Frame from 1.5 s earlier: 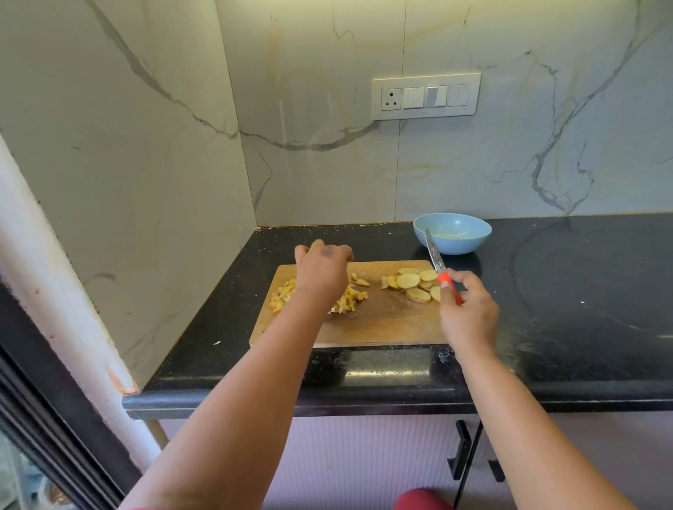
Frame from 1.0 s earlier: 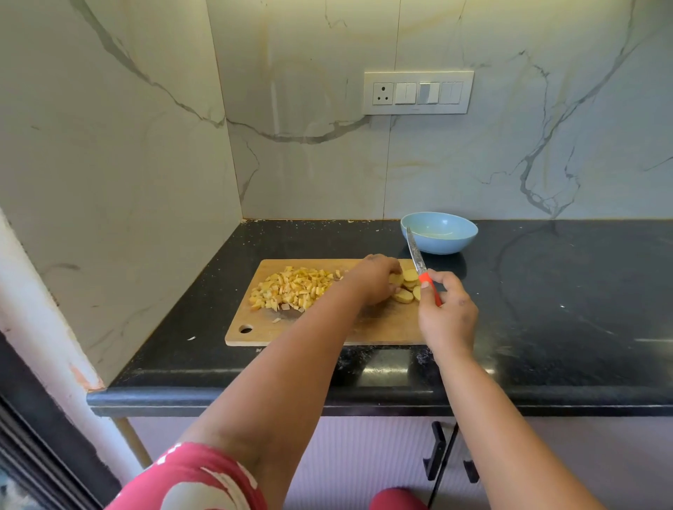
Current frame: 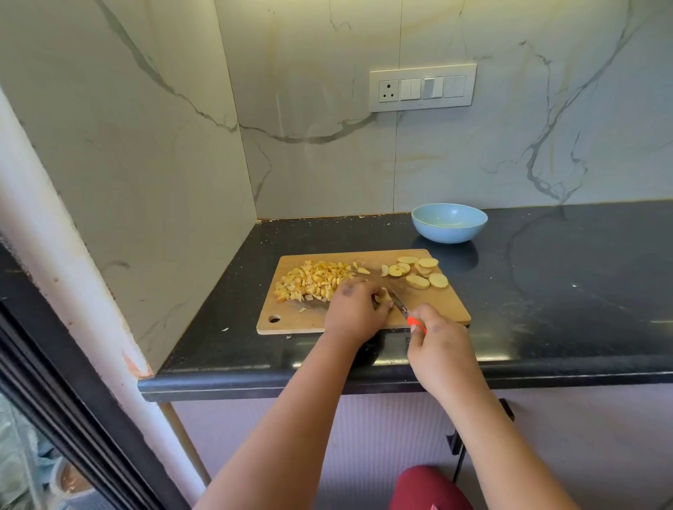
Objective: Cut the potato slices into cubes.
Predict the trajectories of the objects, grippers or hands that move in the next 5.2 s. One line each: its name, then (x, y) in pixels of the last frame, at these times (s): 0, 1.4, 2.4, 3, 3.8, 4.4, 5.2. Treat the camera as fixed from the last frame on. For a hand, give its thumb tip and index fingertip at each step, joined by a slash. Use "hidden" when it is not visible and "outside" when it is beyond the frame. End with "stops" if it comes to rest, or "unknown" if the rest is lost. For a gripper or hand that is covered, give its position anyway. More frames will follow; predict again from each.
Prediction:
knife with orange-red handle: (408, 315) (399, 315) (396, 311) (383, 300) (427, 281) (431, 270) (431, 270)
round potato slice: (384, 298) (384, 299) (384, 294) (383, 295) (394, 305) (400, 303) (392, 291)
left hand: (389, 298)/(382, 290) (376, 298)/(378, 299) (375, 301)/(376, 305) (372, 299)/(375, 300) (387, 303)/(376, 304) (407, 288)/(383, 288) (379, 296)/(381, 287)
right hand: (419, 323)/(409, 316) (411, 328)/(400, 316) (408, 316)/(400, 314) (403, 325)/(391, 314) (440, 296)/(430, 288) (436, 278)/(433, 271) (435, 281)/(431, 271)

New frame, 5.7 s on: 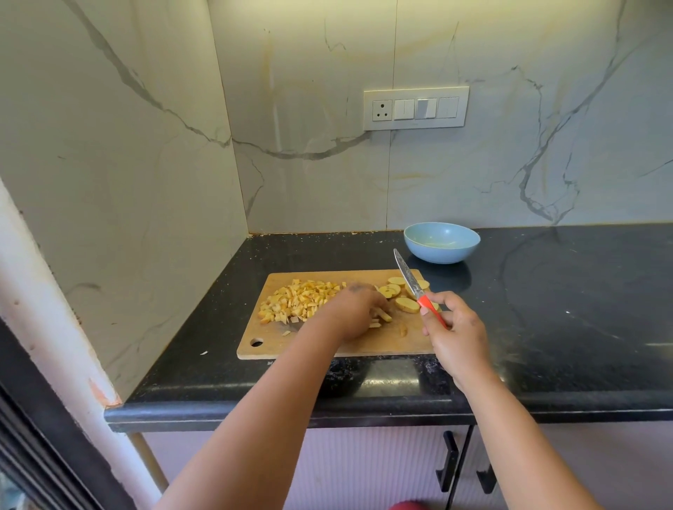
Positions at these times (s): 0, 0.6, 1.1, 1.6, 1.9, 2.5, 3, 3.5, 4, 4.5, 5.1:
knife with orange-red handle: (420, 294) (422, 295) (424, 294) (422, 296) (423, 295) (392, 339) (394, 345) (386, 341) (376, 325) (370, 327) (379, 344)
left hand: (368, 309)/(387, 306) (372, 324)/(369, 305) (407, 315)/(393, 305) (387, 313)/(389, 310) (378, 326)/(370, 309) (368, 324)/(366, 302) (370, 322)/(369, 312) (368, 319)/(369, 314) (369, 320)/(367, 317) (362, 318)/(364, 315) (361, 321)/(361, 320)
right hand: (424, 306)/(422, 297) (426, 305)/(422, 297) (426, 305)/(424, 297) (425, 306)/(422, 297) (427, 310)/(425, 300) (399, 345)/(394, 339) (401, 357)/(395, 346) (397, 362)/(389, 343) (389, 344)/(381, 326) (387, 356)/(377, 339) (387, 359)/(379, 347)

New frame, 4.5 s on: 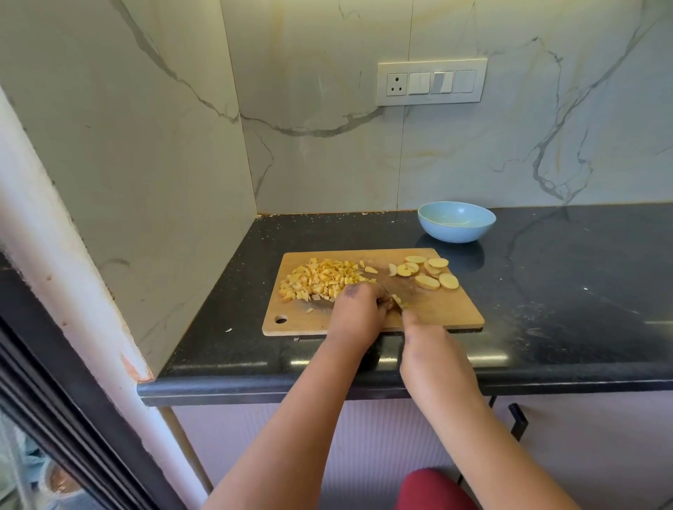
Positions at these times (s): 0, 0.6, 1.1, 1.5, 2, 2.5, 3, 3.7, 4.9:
knife with orange-red handle: (396, 304) (407, 320) (413, 308) (401, 316) (408, 322) (438, 268) (430, 264) (455, 258) (451, 253)
oval potato slice: (427, 282) (427, 282) (427, 282) (427, 282) (427, 282) (427, 282) (427, 282) (427, 282) (401, 293)
left hand: (385, 295)/(386, 293) (384, 299)/(384, 298) (377, 302)/(381, 297) (373, 303)/(379, 304) (378, 303)/(377, 305) (361, 298)/(369, 293) (411, 299)/(412, 295) (332, 252)/(345, 242) (412, 301)/(403, 282)
right hand: (415, 331)/(404, 315) (415, 334)/(407, 323) (422, 312)/(413, 309) (409, 329)/(402, 318) (413, 324)/(409, 323) (450, 279)/(441, 273) (441, 274)/(431, 266) (464, 268)/(456, 259) (457, 267)/(453, 257)

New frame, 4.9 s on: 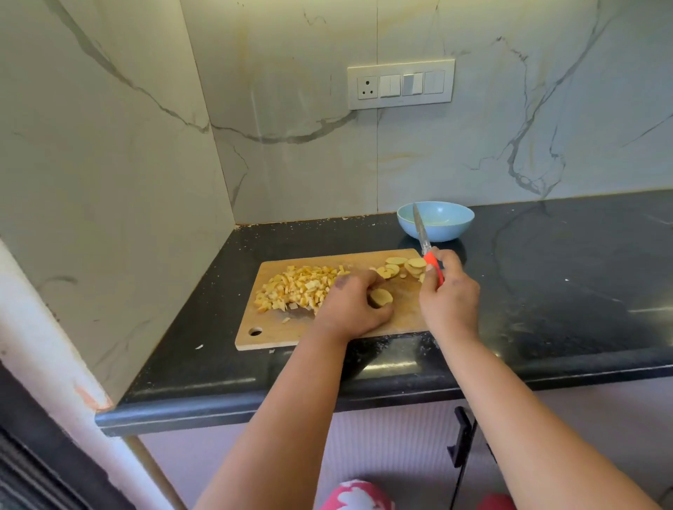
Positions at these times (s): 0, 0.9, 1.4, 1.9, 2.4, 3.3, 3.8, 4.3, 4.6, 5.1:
knife with orange-red handle: (428, 251) (404, 313) (397, 312) (393, 303) (396, 311) (393, 298) (388, 302) (378, 301) (417, 328) (426, 262)
left hand: (391, 304)/(382, 284) (384, 298)/(373, 291) (383, 296)/(374, 291) (383, 295)/(374, 293) (383, 295)/(374, 291) (370, 298)/(369, 291) (369, 299)/(370, 293) (369, 299)/(370, 296) (383, 302)/(370, 301) (401, 282)/(370, 290)
right hand: (435, 266)/(431, 256) (412, 317)/(404, 314) (412, 327)/(399, 315) (408, 316)/(400, 307) (412, 324)/(396, 309) (403, 314)/(398, 306) (400, 316)/(391, 307) (393, 318)/(385, 309) (427, 333)/(421, 332) (434, 272)/(429, 268)

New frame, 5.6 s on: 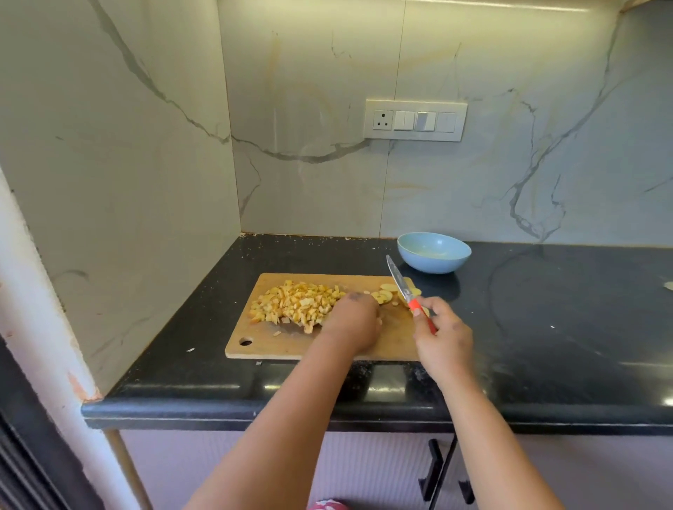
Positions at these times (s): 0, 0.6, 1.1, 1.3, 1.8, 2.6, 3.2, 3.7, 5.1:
knife with orange-red handle: (410, 299) (398, 342) (400, 338) (400, 340) (395, 342) (390, 347) (391, 332) (369, 325) (370, 339)
left hand: (376, 314)/(372, 311) (371, 323)/(365, 326) (369, 329)/(371, 326) (370, 329)/(367, 331) (372, 328)/(369, 308) (371, 323)/(367, 310) (371, 325)/(366, 311) (366, 324)/(361, 303) (354, 327)/(356, 305)
right hand: (418, 309)/(411, 305) (406, 352)/(400, 343) (405, 352)/(401, 341) (406, 352)/(401, 342) (402, 355)/(398, 347) (403, 370)/(393, 355) (402, 350)/(395, 336) (389, 352)/(377, 332) (386, 360)/(374, 344)

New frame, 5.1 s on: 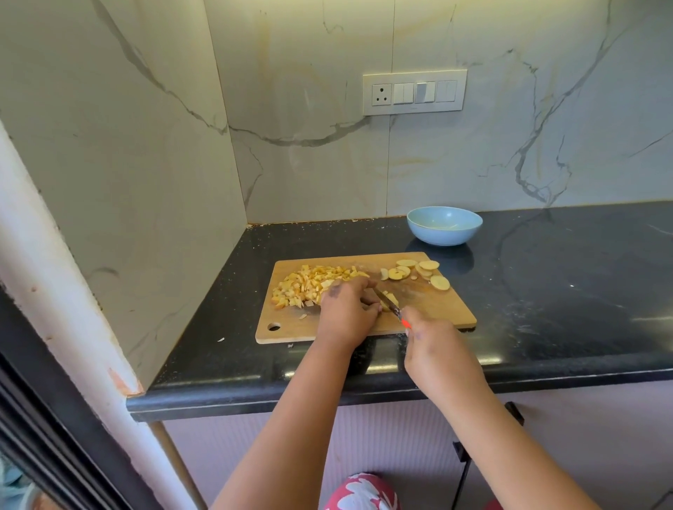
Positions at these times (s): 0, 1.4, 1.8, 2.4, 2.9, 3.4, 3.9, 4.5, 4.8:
knife with orange-red handle: (397, 312) (436, 266) (471, 260) (475, 258) (476, 257) (468, 258) (456, 258) (432, 310) (422, 318)
small potato slice: hidden hidden hidden hidden hidden (418, 255) (410, 275) (400, 301) (398, 301)
left hand: (379, 302)/(377, 281) (398, 297)/(391, 277) (339, 266)/(350, 255) (435, 267)/(439, 251) (436, 267)/(434, 249) (428, 256)/(424, 247) (401, 272)/(403, 258) (399, 297)/(394, 294) (398, 297)/(390, 293)
right hand: (415, 330)/(401, 317) (442, 274)/(436, 267) (476, 267)/(473, 259) (482, 265)/(480, 258) (481, 265)/(479, 258) (472, 264)/(472, 258) (462, 268)/(456, 258) (441, 319)/(430, 308) (437, 337)/(423, 321)

